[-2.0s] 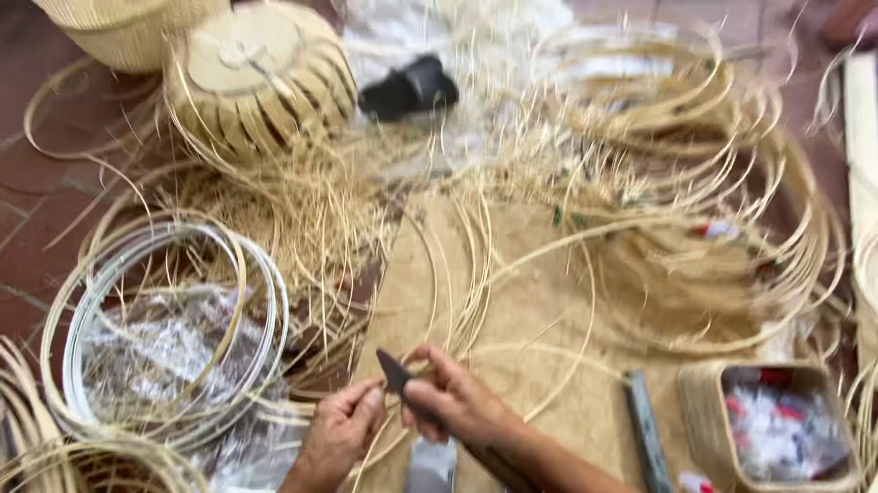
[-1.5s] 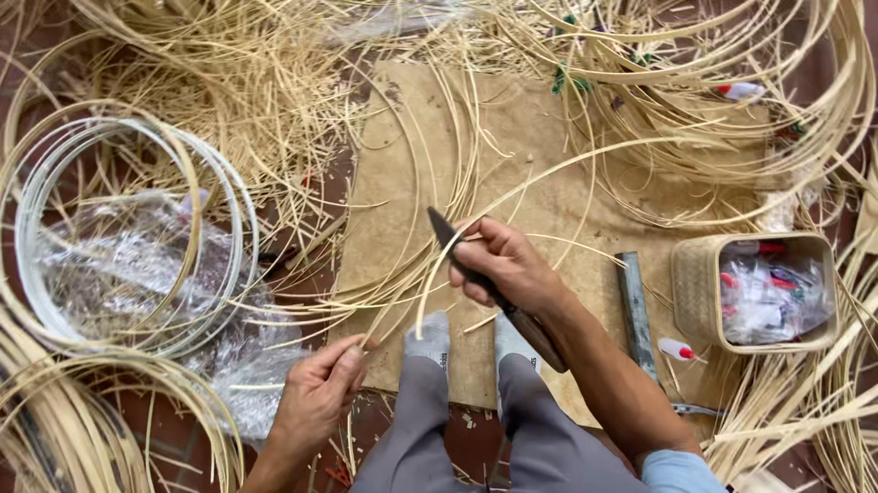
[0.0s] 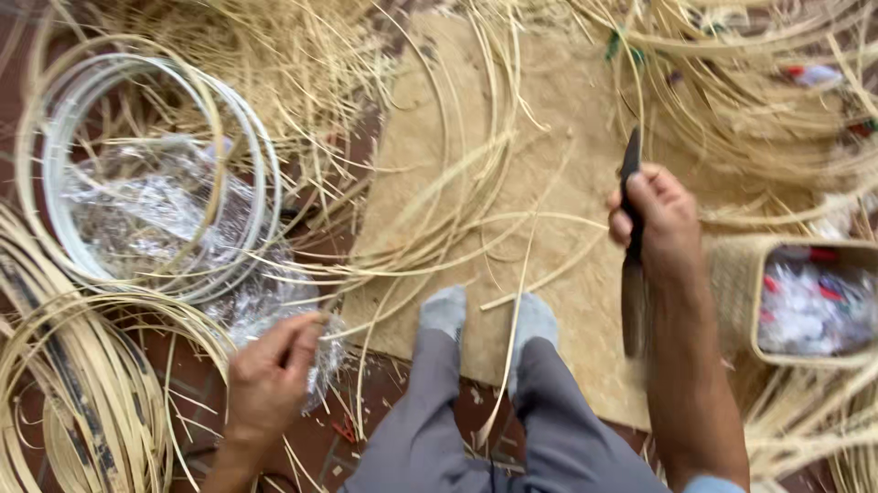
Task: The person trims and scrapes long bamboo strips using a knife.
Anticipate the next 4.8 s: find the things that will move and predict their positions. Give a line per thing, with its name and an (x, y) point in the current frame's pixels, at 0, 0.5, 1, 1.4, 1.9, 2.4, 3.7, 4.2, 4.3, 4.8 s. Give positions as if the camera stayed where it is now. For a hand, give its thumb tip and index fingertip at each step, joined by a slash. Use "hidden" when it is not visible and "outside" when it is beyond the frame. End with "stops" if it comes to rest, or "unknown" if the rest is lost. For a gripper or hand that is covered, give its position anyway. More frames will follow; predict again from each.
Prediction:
dark-bladed knife with wooden handle: (632, 246) (556, 290) (503, 315) (498, 301) (495, 339) (527, 316) (461, 345) (521, 296) (524, 298) (708, 243)
long thin bamboo strip: (418, 212) (394, 286) (413, 296) (387, 243) (406, 238) (458, 277) (547, 170) (530, 213) (532, 215) (328, 232)
left hand: (311, 338)/(319, 324) (357, 345)/(352, 326) (383, 341)/(381, 317) (394, 255)/(398, 225) (383, 270)/(381, 265) (394, 325)/(397, 304) (373, 298)/(393, 304) (378, 334)/(399, 333) (374, 337)/(394, 337) (239, 355)/(253, 337)
right hand: (640, 179)/(628, 181) (531, 237)/(518, 238) (482, 263)/(463, 262) (491, 241)/(476, 243) (455, 295)/(434, 254) (492, 265)/(485, 262) (419, 309)/(407, 276) (488, 256)/(478, 247) (498, 252)/(487, 244) (714, 161)/(697, 177)

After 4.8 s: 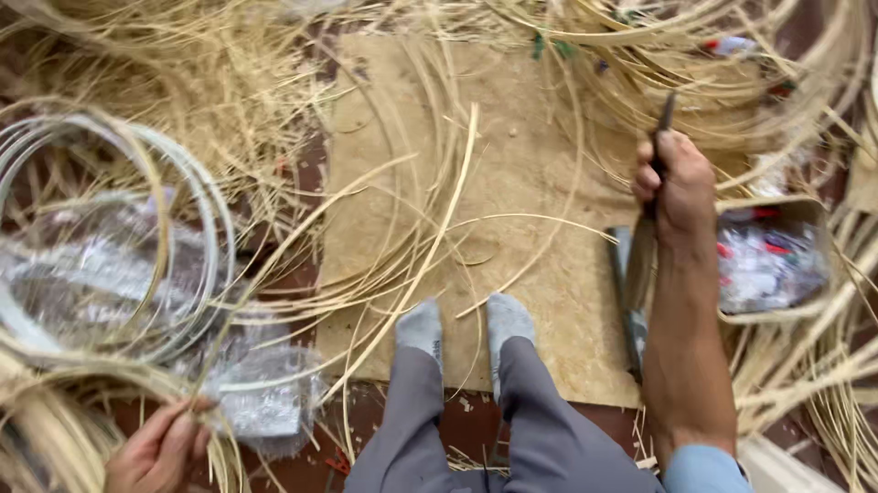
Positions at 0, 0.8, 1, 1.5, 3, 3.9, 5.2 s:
dark-bladed knife with wooden handle: (649, 205) (484, 266) (462, 303) (459, 319) (563, 225) (457, 308) (424, 327)
long thin bamboo strip: (281, 253) (388, 244) (327, 256) (383, 287) (34, 463) hidden hidden
long thin bamboo strip: hidden hidden hidden hidden hidden (359, 206) (481, 180)
left hand: (204, 395)/(219, 374) (371, 341)/(333, 287) (328, 262)/(336, 234) (375, 300)/(374, 272) (185, 330)/(182, 310) (331, 296)/(331, 286) (351, 319)/(359, 293)
right hand: (641, 125)/(629, 143) (476, 200)/(462, 207) (447, 234)/(427, 234) (416, 282)/(400, 261) (540, 168)/(536, 178) (421, 277)/(398, 262) (381, 300)/(377, 291)

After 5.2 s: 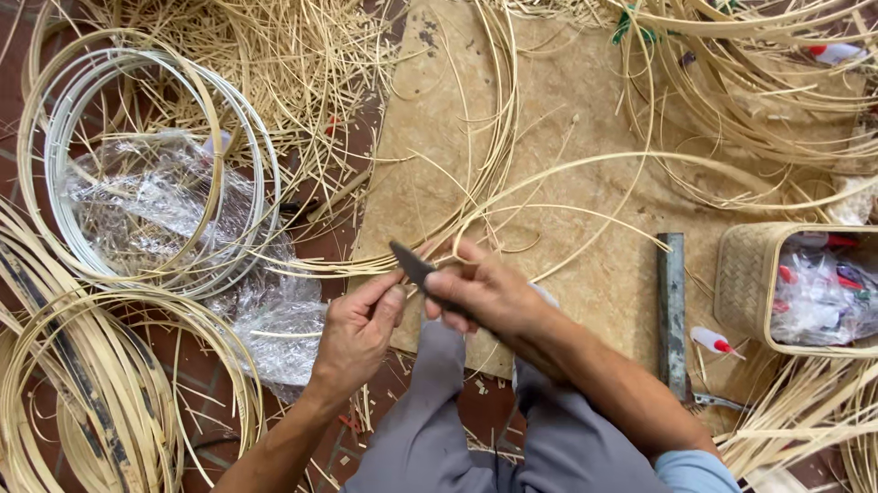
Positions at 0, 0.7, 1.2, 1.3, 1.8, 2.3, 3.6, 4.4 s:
dark-bladed knife with wooden handle: (473, 312) (630, 237) (624, 213) (586, 236) (501, 320) (522, 314) (506, 272) (516, 325)
long thin bamboo strip: (562, 167) (518, 187) (336, 193) (365, 195) (449, 256) (453, 272) (312, 125) (466, 254)
left hand: (400, 291)/(409, 266) (326, 324)/(346, 311) (266, 304)/(283, 284) (315, 281)/(324, 265) (409, 291)/(417, 263) (417, 286)/(420, 264) (406, 241)/(384, 203) (426, 288)/(428, 270)
right hand: (434, 277)/(430, 267) (593, 185)/(584, 186) (663, 136)/(640, 133) (590, 163)/(574, 162) (461, 271)/(452, 267) (483, 265)/(472, 252) (479, 233)/(478, 224) (478, 275)/(472, 266)

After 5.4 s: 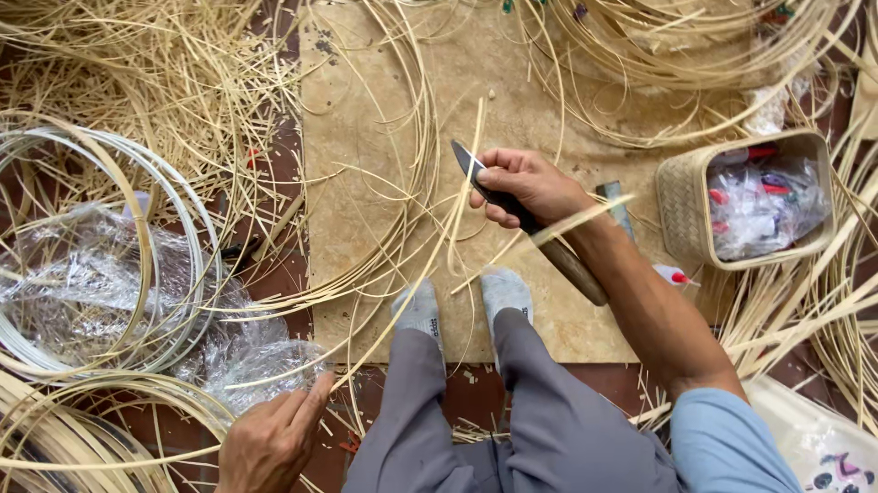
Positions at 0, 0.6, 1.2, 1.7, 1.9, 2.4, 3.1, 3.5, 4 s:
dark-bladed knife with wooden handle: (527, 223) (411, 340) (425, 297) (534, 187) (605, 164) (491, 222) (440, 253) (468, 215) (448, 260)
long thin bamboo strip: (364, 356) (431, 169) (456, 155) (356, 228) outside hidden hidden hidden hidden
left hand: (305, 406)/(327, 370) (286, 314)/(306, 298) (311, 323)/(336, 307) (181, 386)/(206, 362) outside (316, 268)/(309, 259) (356, 246)/(357, 236) (396, 251)/(388, 247) (417, 243)/(422, 231)
right hand: (491, 169)/(484, 172) (370, 310)/(344, 271) (390, 241)/(383, 231) (547, 107)/(539, 121) (601, 80)/(594, 104) (471, 169)/(464, 171) (406, 249)/(427, 231) (438, 231)/(455, 221) (410, 234)/(406, 236)

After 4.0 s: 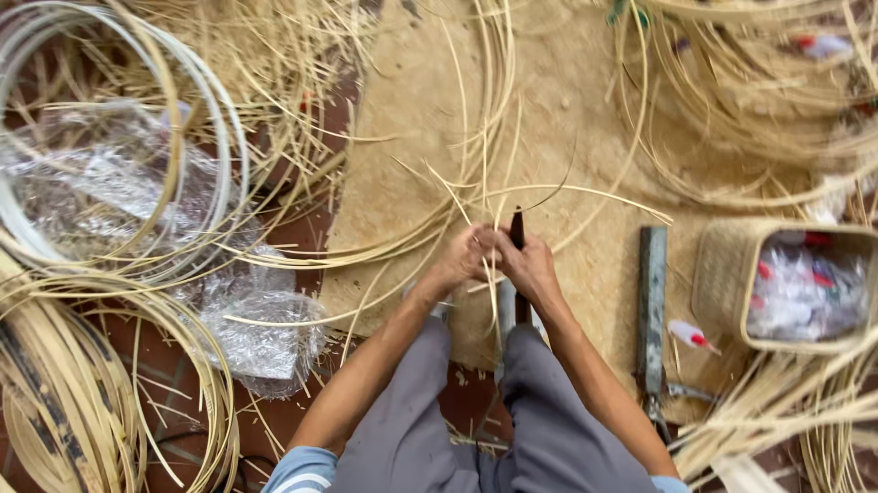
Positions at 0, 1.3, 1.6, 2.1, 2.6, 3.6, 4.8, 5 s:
dark-bladed knife with wooden handle: (520, 264) (542, 291) (510, 353) (497, 354) (646, 260) (526, 348) (617, 312) (519, 371)
long pale bamboo strip: hidden (453, 158) (643, 189) (662, 203) (526, 195) (477, 275) (456, 208) (462, 287)
left hand: (492, 236)/(497, 224) (383, 261)/(380, 244) (406, 302)/(421, 281) (418, 323)/(442, 299) (294, 318)/(316, 296) (427, 314)/(439, 282) (381, 331)/(397, 316) (417, 321)/(422, 292)
right hand: (491, 226)/(484, 226) (520, 249)/(497, 231) (467, 319)/(444, 263) (459, 324)/(451, 289) (641, 205)/(629, 193) (494, 297)/(484, 288) (585, 250)/(565, 229) (483, 315)/(462, 283)

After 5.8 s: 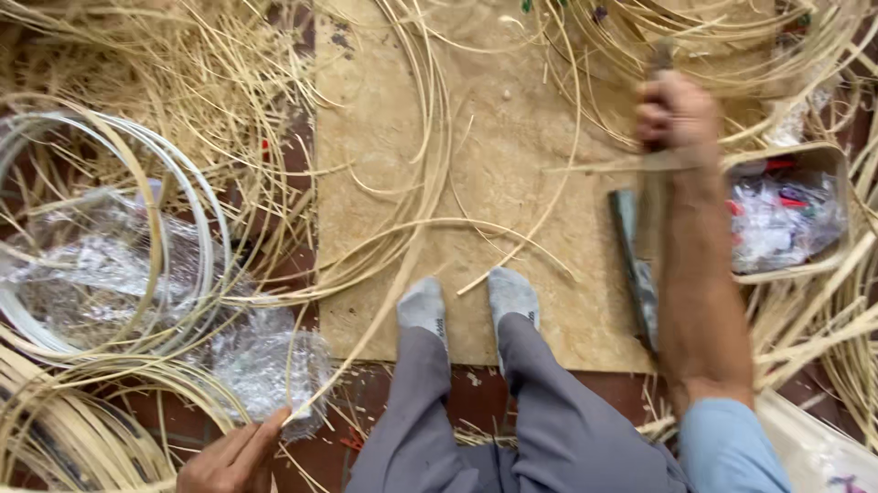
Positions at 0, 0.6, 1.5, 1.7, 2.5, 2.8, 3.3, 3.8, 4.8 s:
dark-bladed knife with wooden handle: (656, 151) (471, 310) (536, 253) (624, 217) (470, 257) (436, 287) (425, 324) (436, 307) (627, 172)
long pale bamboo strip: (343, 363) (342, 293) (368, 353) (381, 387) (248, 204) (209, 133) (506, 112) (531, 135) (40, 257)
left hand: (279, 419)/(289, 393) (321, 337)/(321, 310) (307, 402)/(332, 365) (292, 450)/(307, 401) (184, 296)/(192, 274) (334, 224)/(344, 215) (344, 307)/(364, 281) (357, 328)/(377, 296) (205, 365)/(224, 338)
right hand: (645, 71)/(631, 91) (421, 268)/(399, 252) (505, 200)/(498, 199) (605, 108)/(597, 119) (425, 230)/(425, 237) (395, 251)/(384, 254) (377, 311)/(357, 259) (398, 289)/(386, 269) (638, 105)/(622, 104)

